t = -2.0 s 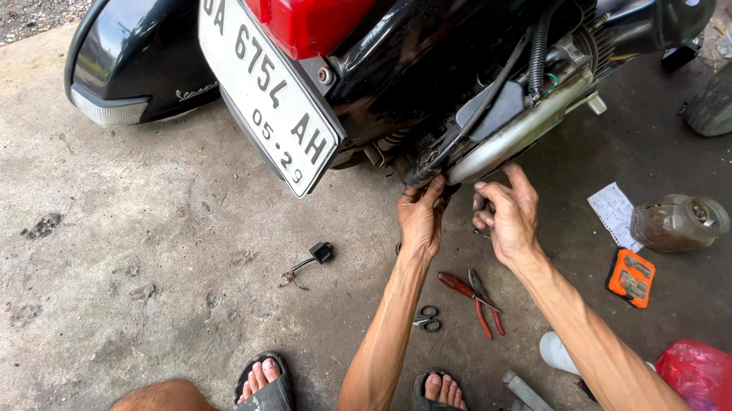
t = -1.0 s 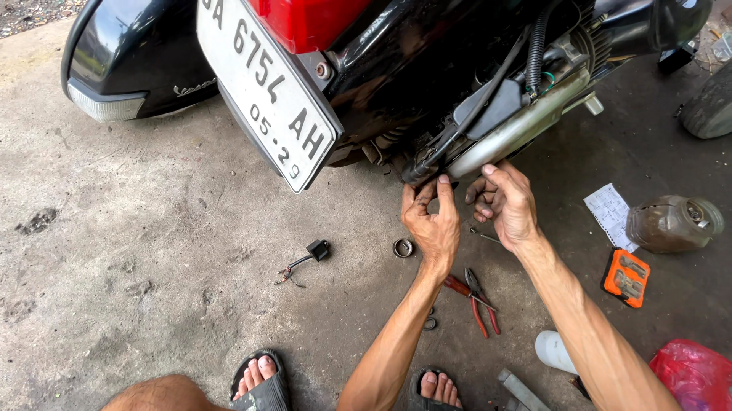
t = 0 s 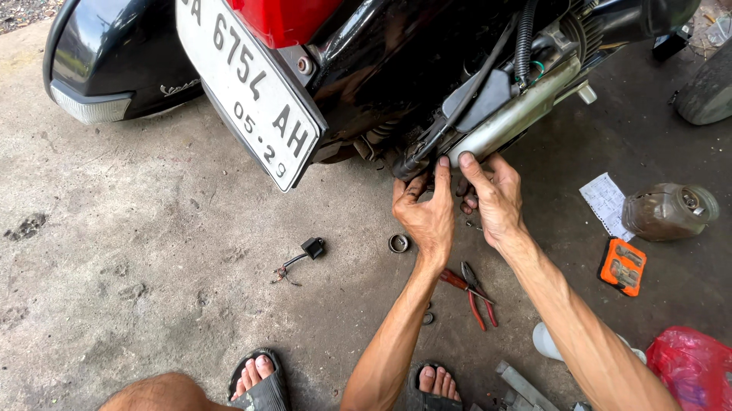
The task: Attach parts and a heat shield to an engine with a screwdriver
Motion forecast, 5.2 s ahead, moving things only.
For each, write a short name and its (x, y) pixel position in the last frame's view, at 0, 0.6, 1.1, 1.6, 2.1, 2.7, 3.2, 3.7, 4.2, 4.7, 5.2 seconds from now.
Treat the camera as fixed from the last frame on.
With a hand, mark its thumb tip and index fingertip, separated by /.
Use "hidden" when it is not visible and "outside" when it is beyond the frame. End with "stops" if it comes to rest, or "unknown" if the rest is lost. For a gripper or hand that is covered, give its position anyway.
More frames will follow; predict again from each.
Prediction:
left hand: (448, 162)/(437, 163) (449, 154)/(442, 164) (448, 153)/(442, 164) (434, 174)/(437, 171) (439, 172)/(436, 166) (441, 173)/(436, 168) (451, 174)/(422, 169) (453, 170)/(390, 156) (450, 171)/(387, 152) (451, 171)/(386, 151) (435, 170)/(389, 150)
right hand: (464, 154)/(465, 159) (458, 154)/(466, 163) (458, 155)/(469, 162) (455, 155)/(467, 158) (454, 156)/(465, 155) (454, 158)/(475, 155) (459, 160)/(505, 151) (505, 165)/(514, 163) (422, 250)/(422, 250) (418, 222)/(421, 222) (441, 169)/(443, 167)

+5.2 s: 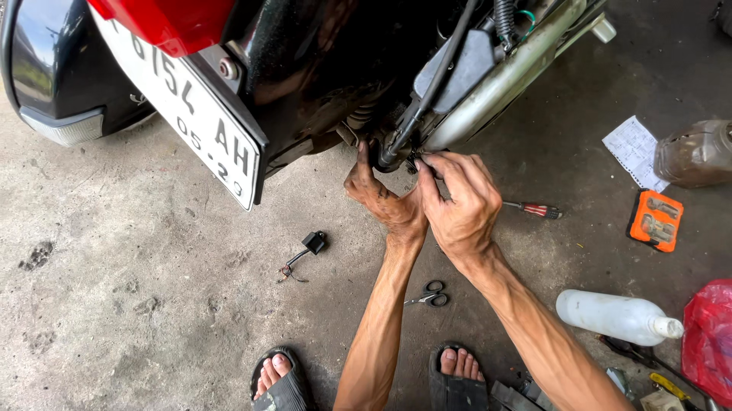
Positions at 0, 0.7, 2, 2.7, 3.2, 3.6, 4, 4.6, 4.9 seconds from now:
screwdriver with red and white striped handle: (523, 207) (523, 207) (523, 207) (523, 207) (523, 210) (537, 220) (562, 236) stops
small metal screw: hidden hidden hidden hidden hidden hidden (354, 185) (397, 193) (443, 178)
left hand: (419, 157)/(360, 144) (412, 157)/(365, 145) (423, 157)/(374, 153) (440, 155)/(373, 152) (442, 159)/(371, 151) (446, 158)/(376, 149) (342, 190)/(330, 181) (409, 180)/(407, 175) (452, 181)/(439, 168)
right hand: (421, 161)/(423, 158) (419, 159)/(431, 154) (428, 158)/(432, 162) (531, 201)/(534, 183) (500, 217)/(509, 203) (489, 159)/(475, 137) (456, 154)/(471, 139) (455, 172)/(465, 144) (464, 177)/(464, 145)

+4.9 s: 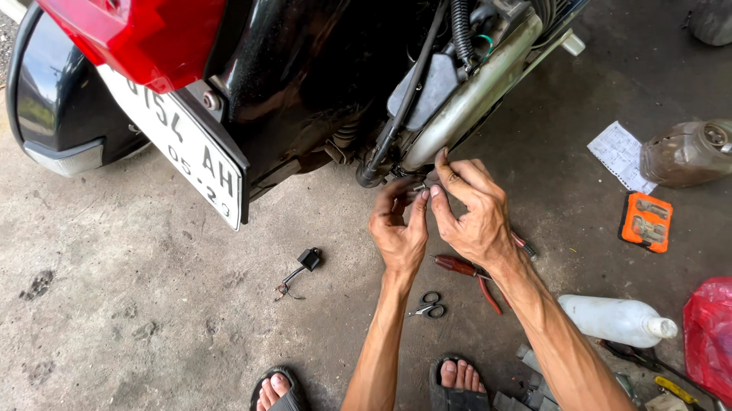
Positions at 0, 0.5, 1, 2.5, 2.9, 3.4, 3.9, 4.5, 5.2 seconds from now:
screwdriver with red and white striped handle: (516, 239) (516, 239) (516, 239) (516, 239) (516, 239) (509, 228) (477, 212) (474, 208) (469, 210)
left hand: (426, 190)/(413, 178) (415, 178)/(407, 177) (411, 166)/(404, 171) (407, 172)/(402, 167) stops
right hand: (435, 186)/(432, 156) (434, 187)/(432, 154) (435, 188)/(429, 155) (442, 188)/(434, 155) (466, 211)/(461, 182) (514, 244)/(528, 232) (476, 234)/(472, 215) (469, 224)/(465, 202) (476, 230)/(476, 212)

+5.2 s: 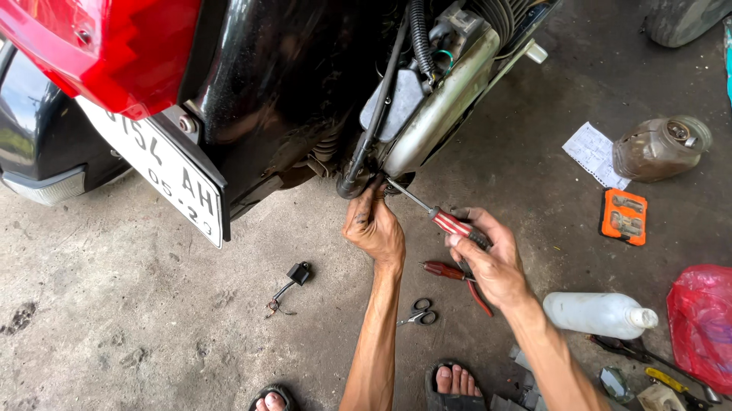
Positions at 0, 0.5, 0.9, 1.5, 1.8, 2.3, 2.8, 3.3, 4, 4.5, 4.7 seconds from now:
screwdriver with red and white striped handle: (437, 215) (440, 212) (434, 224) (435, 232) (434, 225) (428, 225) (429, 241) (429, 239) (425, 244) (422, 256) (427, 255)
left hand: (384, 183)/(382, 179) (383, 184)/(379, 182) (382, 184)/(379, 182) (384, 184)/(380, 184) (381, 184)/(378, 184) (384, 188)/(376, 183) (387, 192)/(377, 186) (394, 198)/(381, 195) (408, 196)/(394, 193) stops
right hand: (455, 235)/(454, 217) (472, 228)/(463, 218) (472, 233)/(449, 234) (448, 245)/(466, 222) (464, 238)/(460, 229) (467, 247)/(463, 238) (465, 246)/(462, 235) (466, 245)/(465, 234) (458, 248)/(487, 214) (458, 251)/(469, 228) (469, 240)/(460, 225)

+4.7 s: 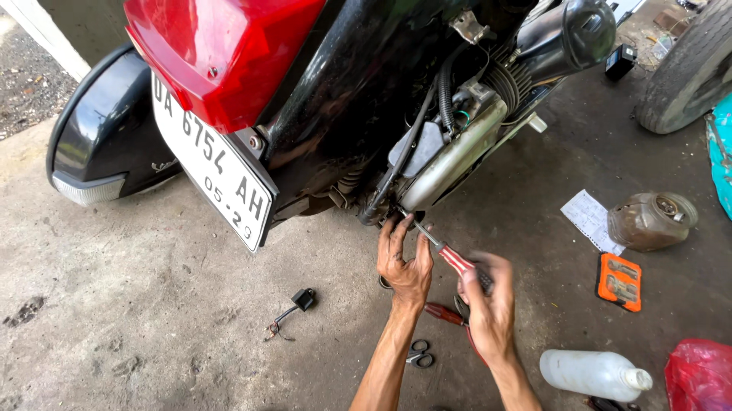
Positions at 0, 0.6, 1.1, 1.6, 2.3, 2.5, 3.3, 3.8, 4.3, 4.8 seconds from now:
left hand: (420, 227)/(409, 217) (415, 226)/(414, 217) (416, 226)/(414, 215) (413, 226)/(412, 215) (420, 235)/(419, 227) (426, 234)/(427, 220) (452, 250)/(449, 238) (451, 260)/(454, 240) (451, 256)/(444, 244) (448, 255)/(440, 247)
right hand: (472, 272)/(464, 259) (465, 276)/(473, 257) (469, 276)/(472, 258) (465, 275)/(468, 262) (486, 246)/(471, 277) (477, 266)/(465, 268) (480, 272)/(475, 268) (484, 274)/(454, 289) (472, 274)/(472, 284) (468, 283)/(450, 274)

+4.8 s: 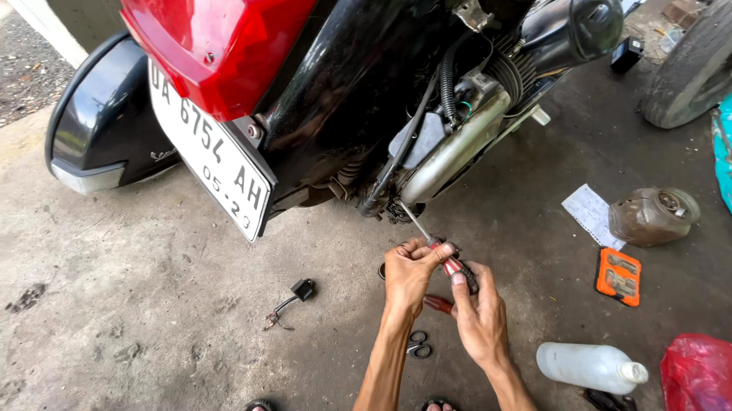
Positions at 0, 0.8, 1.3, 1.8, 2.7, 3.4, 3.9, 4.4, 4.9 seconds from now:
screwdriver with red and white striped handle: (439, 248) (440, 256) (436, 254) (438, 254) (437, 245) (383, 267) (371, 276) stops
left hand: (448, 248)/(440, 240) (442, 248)/(441, 234) (440, 245)/(441, 232) (440, 246)/(438, 230) (438, 236)/(441, 217) (387, 256)/(390, 252) (374, 265)/(377, 264) stops
right hand: (468, 277)/(450, 268) (469, 265)/(450, 273) (458, 262)/(441, 272) (456, 265)/(440, 269) (452, 249)/(441, 263) (479, 185)/(487, 171) (482, 153)/(485, 157) (481, 168)/(478, 171) (454, 205)/(453, 185)

